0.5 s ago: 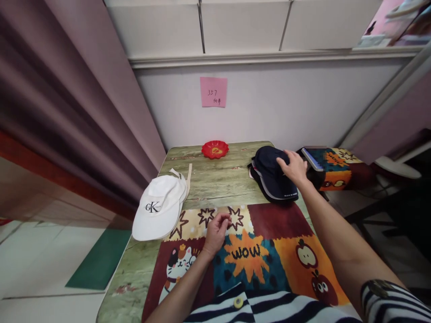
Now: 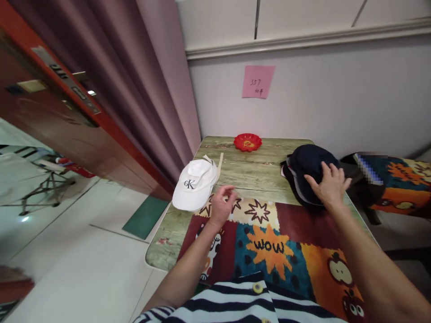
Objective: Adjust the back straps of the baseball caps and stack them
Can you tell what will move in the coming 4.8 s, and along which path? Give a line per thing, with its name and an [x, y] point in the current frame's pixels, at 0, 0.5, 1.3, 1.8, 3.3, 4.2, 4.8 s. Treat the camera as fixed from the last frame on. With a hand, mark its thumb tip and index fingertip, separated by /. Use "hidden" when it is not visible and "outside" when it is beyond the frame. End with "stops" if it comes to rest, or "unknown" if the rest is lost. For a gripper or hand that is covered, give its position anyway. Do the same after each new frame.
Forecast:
white CK baseball cap: [195, 183] [200, 181] [267, 196] [262, 204] [256, 201] [252, 199] [252, 198]
left hand: [236, 193]/[234, 189] [193, 172]/[191, 175] [230, 170]/[233, 179] [223, 177]/[254, 174] [254, 198]/[255, 187] [248, 192]/[247, 184] [249, 192]/[249, 184]
right hand: [309, 173]/[323, 162] [284, 200]/[281, 194] [294, 177]/[264, 172] [297, 184]/[269, 178] [270, 193]/[270, 197] [258, 191]/[256, 196] [261, 188]/[260, 194]

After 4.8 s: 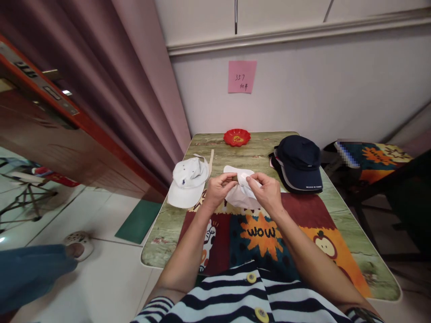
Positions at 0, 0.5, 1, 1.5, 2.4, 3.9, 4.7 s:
white CK baseball cap: [241, 189] [241, 189] [241, 190] [241, 190] [241, 191] [239, 192] [234, 211]
left hand: [238, 183]/[237, 176] [237, 185]/[241, 178] [234, 184]/[239, 180] [235, 189]/[240, 185] [235, 189]/[237, 184] [222, 195]/[227, 187] [209, 176]/[228, 173]
right hand: [248, 178]/[248, 185] [243, 184]/[245, 188] [247, 186]/[247, 185] [245, 186]/[245, 188] [247, 190]/[248, 192] [257, 197]/[251, 195] [269, 183]/[243, 185]

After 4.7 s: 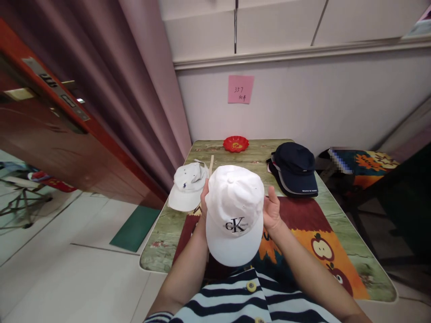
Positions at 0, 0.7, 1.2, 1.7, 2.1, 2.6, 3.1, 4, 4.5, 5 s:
white CK baseball cap: [234, 212] [232, 192] [293, 142] [295, 154] [297, 161] [296, 163] [298, 163] [301, 165] stops
white polo-logo baseball cap: [187, 185] [187, 185] [187, 185] [187, 185] [187, 185] [187, 185] [187, 185] [191, 184] [218, 186] [255, 213]
left hand: [210, 178]/[228, 176] [212, 180]/[229, 174] [244, 205]/[244, 204] [243, 208]/[244, 207] [243, 209]/[245, 207] [243, 208]/[245, 208] [244, 211]/[246, 210] [183, 172]/[184, 172] [208, 164]/[205, 166] [220, 182]/[237, 192]
right hand: [267, 185]/[243, 187] [257, 191]/[247, 192] [309, 162]/[305, 155] unknown

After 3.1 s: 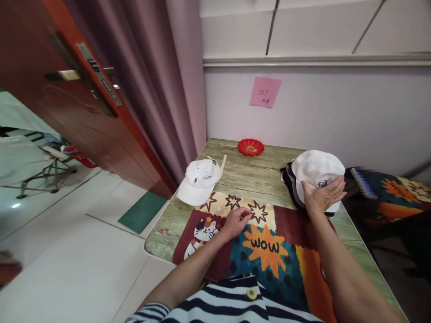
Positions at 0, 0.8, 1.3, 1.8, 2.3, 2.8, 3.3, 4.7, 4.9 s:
white polo-logo baseball cap: [199, 180] [203, 179] [233, 186] [266, 221] [263, 190] [257, 203] [257, 204] [265, 206] [265, 206]
left hand: [251, 216]/[253, 216] [197, 166]/[198, 167] [225, 162]/[222, 163] [233, 183]/[248, 196] [239, 168]/[244, 168] [247, 200]/[246, 197] [254, 200]/[251, 187] [250, 197]/[250, 192] [252, 198]/[253, 194]
right hand: [301, 182]/[339, 178] [263, 204]/[265, 197] [265, 187]/[245, 186] [291, 180]/[261, 175] [293, 184]/[287, 174] [276, 212]/[268, 200] [259, 195]/[261, 194] [266, 193]/[263, 193] [266, 194]/[264, 196]

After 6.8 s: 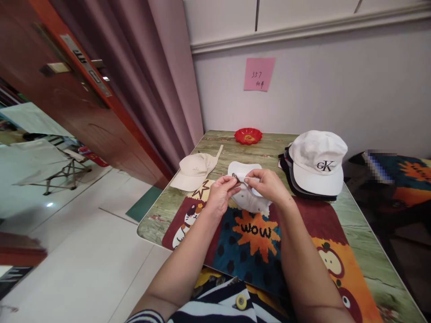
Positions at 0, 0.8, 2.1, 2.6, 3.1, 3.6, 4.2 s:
left hand: [239, 179]/[234, 180] [243, 182]/[238, 182] [247, 184]/[242, 184] [246, 183]/[248, 182] [250, 186]/[252, 181] [248, 185]/[248, 184] [239, 179]/[244, 177]
right hand: [247, 180]/[247, 185] [246, 183]/[246, 187] [250, 184]/[251, 188] [250, 183]/[250, 187] [254, 185]/[253, 187] [253, 186]/[253, 187] [280, 179]/[272, 178]

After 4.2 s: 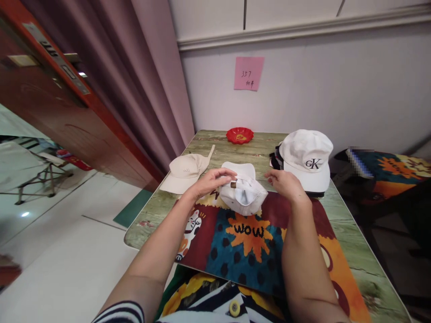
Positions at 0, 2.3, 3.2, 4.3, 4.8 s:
white polo-logo baseball cap: [242, 189] [236, 200] [332, 102] [307, 153] [306, 155]
left hand: [231, 181]/[236, 178] [197, 173]/[227, 165] [233, 199]/[237, 198] stops
right hand: [272, 179]/[264, 178] [253, 162]/[239, 160] [348, 135]/[348, 125] [318, 172]/[322, 170] [320, 176]/[329, 182]

